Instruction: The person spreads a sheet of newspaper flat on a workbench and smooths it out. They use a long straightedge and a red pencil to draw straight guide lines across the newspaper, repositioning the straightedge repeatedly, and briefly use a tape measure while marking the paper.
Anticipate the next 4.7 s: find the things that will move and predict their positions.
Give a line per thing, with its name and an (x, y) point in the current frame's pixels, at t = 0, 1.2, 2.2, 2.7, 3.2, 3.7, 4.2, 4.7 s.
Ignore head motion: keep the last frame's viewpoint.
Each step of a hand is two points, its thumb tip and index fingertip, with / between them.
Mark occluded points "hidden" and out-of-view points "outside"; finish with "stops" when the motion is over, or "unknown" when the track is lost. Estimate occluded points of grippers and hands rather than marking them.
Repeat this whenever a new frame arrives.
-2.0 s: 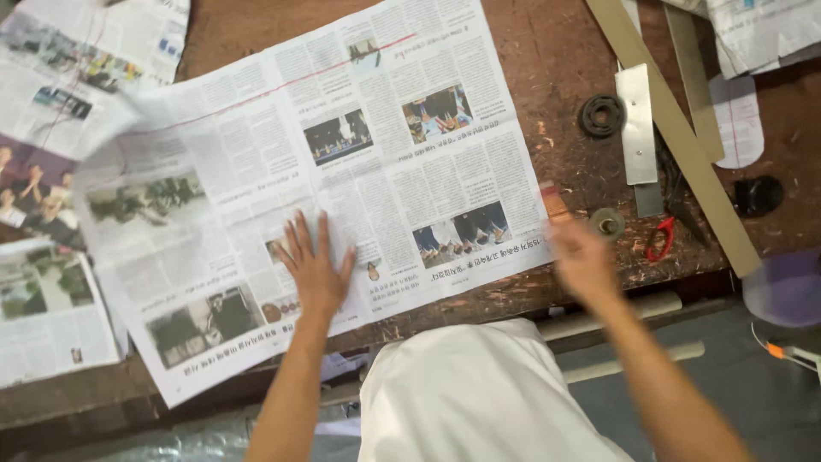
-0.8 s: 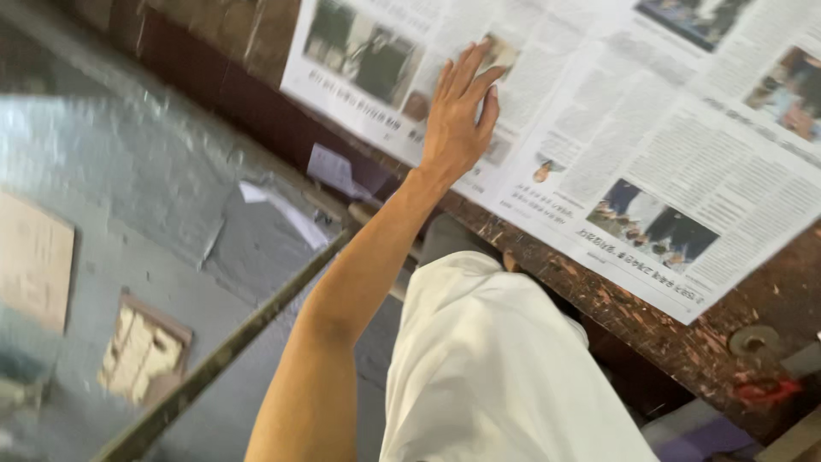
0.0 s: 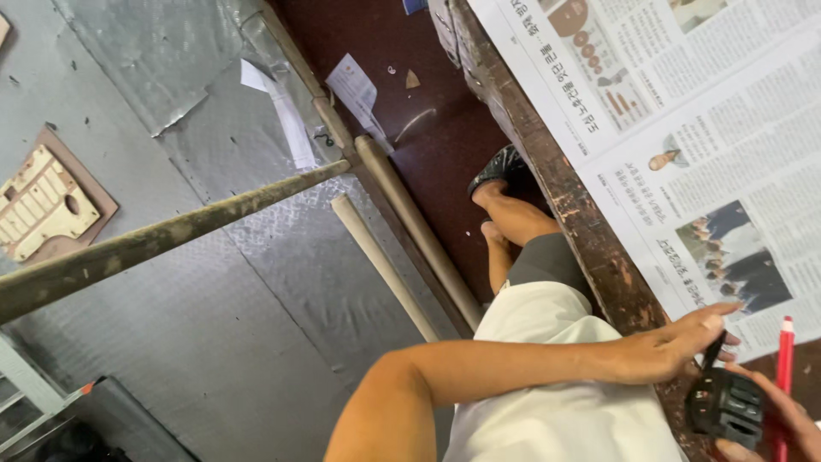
red pencil: (784, 379) (718, 283) outside outside outside outside outside outside
black tape measure: (726, 406) (660, 277) outside outside outside outside outside outside
left hand: (716, 320)/(742, 309) (651, 295)/(679, 258) outside outside outside outside outside outside
right hand: (721, 429)/(745, 369) (676, 300)/(694, 271) outside outside outside outside outside outside

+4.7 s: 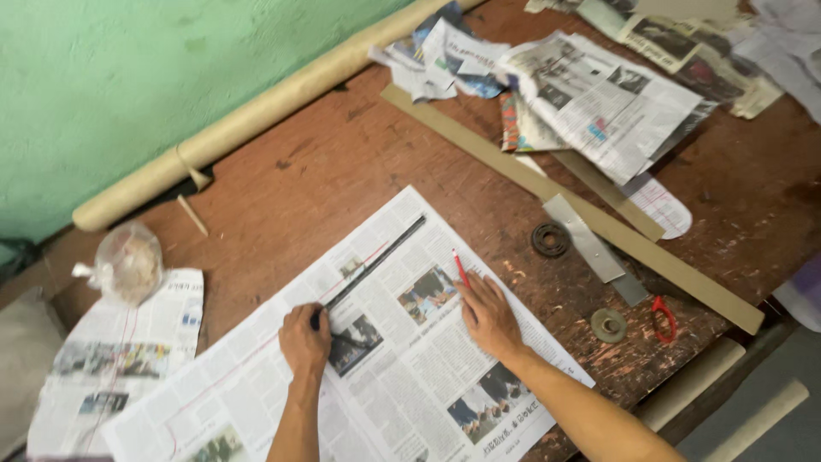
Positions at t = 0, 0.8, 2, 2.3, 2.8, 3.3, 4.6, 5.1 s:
red pencil: (463, 275) (504, 303) (484, 332) (484, 327) (437, 275) (416, 267) (415, 264) (423, 265)
black tape measure: (313, 320) (329, 315) (328, 308) stops
left hand: (324, 310)/(320, 308) (337, 306)/(335, 306) stops
right hand: (463, 303)/(459, 281) (500, 309)/(493, 294) (475, 333)/(470, 324) (478, 328)/(469, 318) (418, 278)/(418, 269) (401, 271)/(395, 261) (398, 268)/(393, 263) (409, 269)/(405, 260)

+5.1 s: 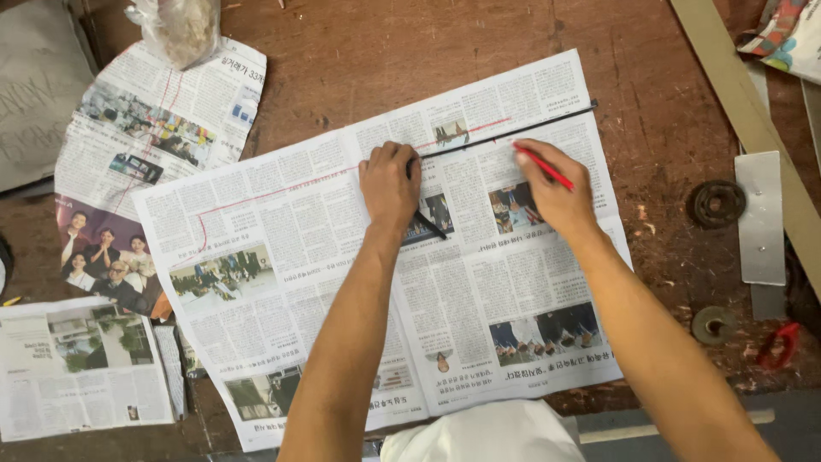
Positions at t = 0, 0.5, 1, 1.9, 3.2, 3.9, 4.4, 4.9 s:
red pencil: (544, 166) (747, 380) (676, 379) (673, 374) (595, 381) (599, 374) (620, 315) (644, 246)
black tape measure: (402, 166) (483, 403) outside outside outside outside (435, 461) (356, 321)
left hand: (416, 162)/(413, 159) (462, 347)/(459, 345) (473, 376)/(471, 374) (475, 368)/(471, 366) (475, 363)/(470, 358) (473, 357)/(471, 353) (478, 342)/(478, 326) (419, 247)/(417, 246)
right hand: (525, 163)/(522, 149) (730, 350)/(730, 327) (659, 367)/(660, 351) (656, 366)/(658, 349) (575, 378)/(570, 364) (579, 372)/(570, 360) unknown

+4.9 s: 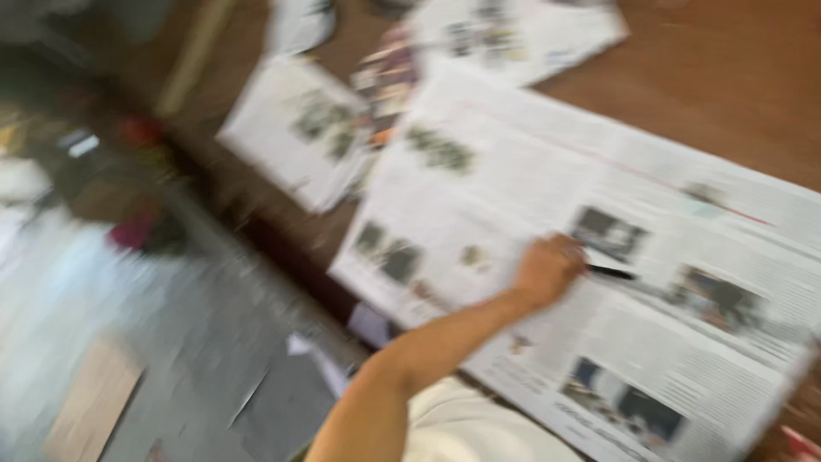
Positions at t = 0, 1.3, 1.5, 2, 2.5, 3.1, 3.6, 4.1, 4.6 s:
red pencil: (802, 440) outside outside outside outside outside outside outside outside
black tape measure: (564, 261) (671, 194) (670, 195) (682, 198) (769, 391) outside stops
long tan straightedge: outside outside outside outside outside outside outside (652, 317) (643, 342)
left hand: (582, 267)/(580, 265) (647, 208)/(648, 206) (646, 207)/(649, 205) (652, 209)/(653, 205) (744, 366)/(718, 339) outside (612, 320)/(623, 287) (659, 313)/(680, 271) (649, 332)/(700, 274)
right hand: (809, 448)/outside outside outside outside outside outside outside outside outside

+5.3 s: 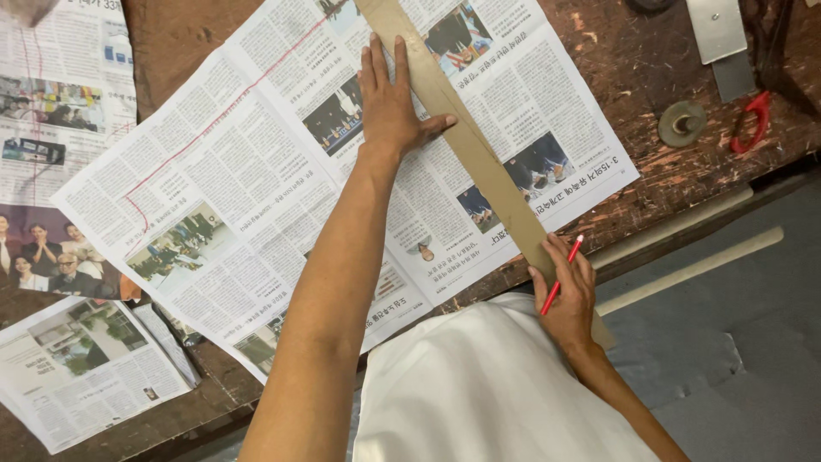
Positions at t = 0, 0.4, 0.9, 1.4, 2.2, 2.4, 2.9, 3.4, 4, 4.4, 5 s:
red pencil: (561, 276) (560, 274) (558, 271) (558, 272) (558, 275) (556, 276) (557, 275) (556, 275) (559, 277) (561, 277) (506, 117)
long tan straightedge: (464, 141) (451, 114) (444, 108) (439, 102) (459, 130) (459, 131) (452, 124) (457, 130) (460, 135) (463, 138) (453, 130)
left hand: (453, 128)/(394, 38) (449, 134)/(393, 37) (451, 135)/(389, 38) (454, 136)/(392, 37) (456, 146)/(390, 43) stops
right hand: (532, 271)/(547, 241) (533, 268)/(546, 240) (534, 265)/(545, 237) (533, 266)/(546, 236) (531, 267)/(544, 241) (531, 267)/(542, 243) (531, 266)/(542, 243) (531, 266)/(542, 243) (532, 267)/(542, 248) (533, 269)/(545, 246) (494, 121)/(490, 107)

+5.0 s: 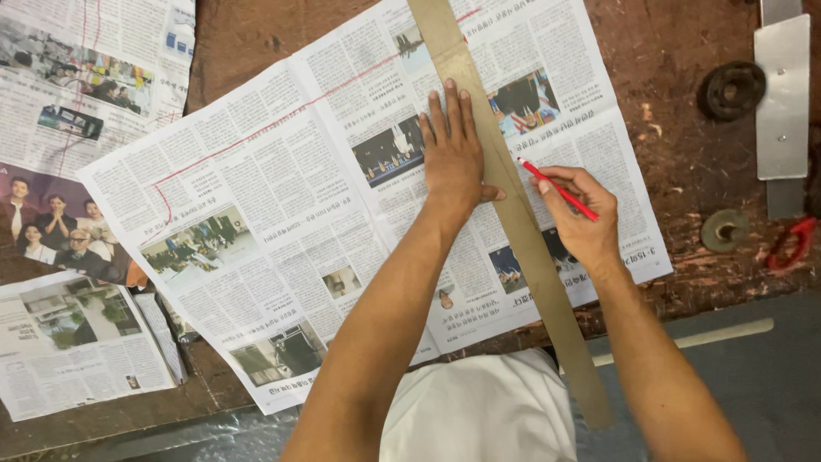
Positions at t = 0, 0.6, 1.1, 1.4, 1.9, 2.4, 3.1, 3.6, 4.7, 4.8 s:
large newspaper sheet with red lines: (375, 205) (375, 205) (375, 205) (371, 199) (396, 136) (407, 132) (422, 148) (377, 108) (403, 161) (408, 168)
red pencil: (558, 189) (503, 13) (647, 369) (611, 366) (775, 366) (700, 306) (682, 295) (693, 340) (679, 170) (683, 165)
long tan straightedge: (500, 186) (498, 168) (501, 175) (494, 146) (646, 112) (611, 68) (603, 83) (630, 97) (663, 38) (660, 38)
crumpled yellowed newspaper: hidden hidden hidden (134, 340) (134, 340) (134, 340) (134, 340) (85, 336) (163, 236) (163, 236)
left hand: (500, 203)/(460, 93) (499, 202)/(464, 93) (501, 197)/(462, 88) (436, 232)/(422, 177) (447, 138)/(399, 104) (302, 298)/(251, 315) (354, 252)/(342, 233) (269, 238)/(222, 203) (459, 187)/(429, 144) (466, 193)/(431, 152)
right hand: (545, 190)/(544, 175) (486, 19)/(481, 19) (630, 353)/(625, 330) (599, 347)/(594, 342) (732, 324)/(727, 323) (676, 277)/(678, 271) (661, 272)/(665, 261) (676, 304)/(677, 295) (657, 174)/(668, 146) (663, 169)/(673, 142)

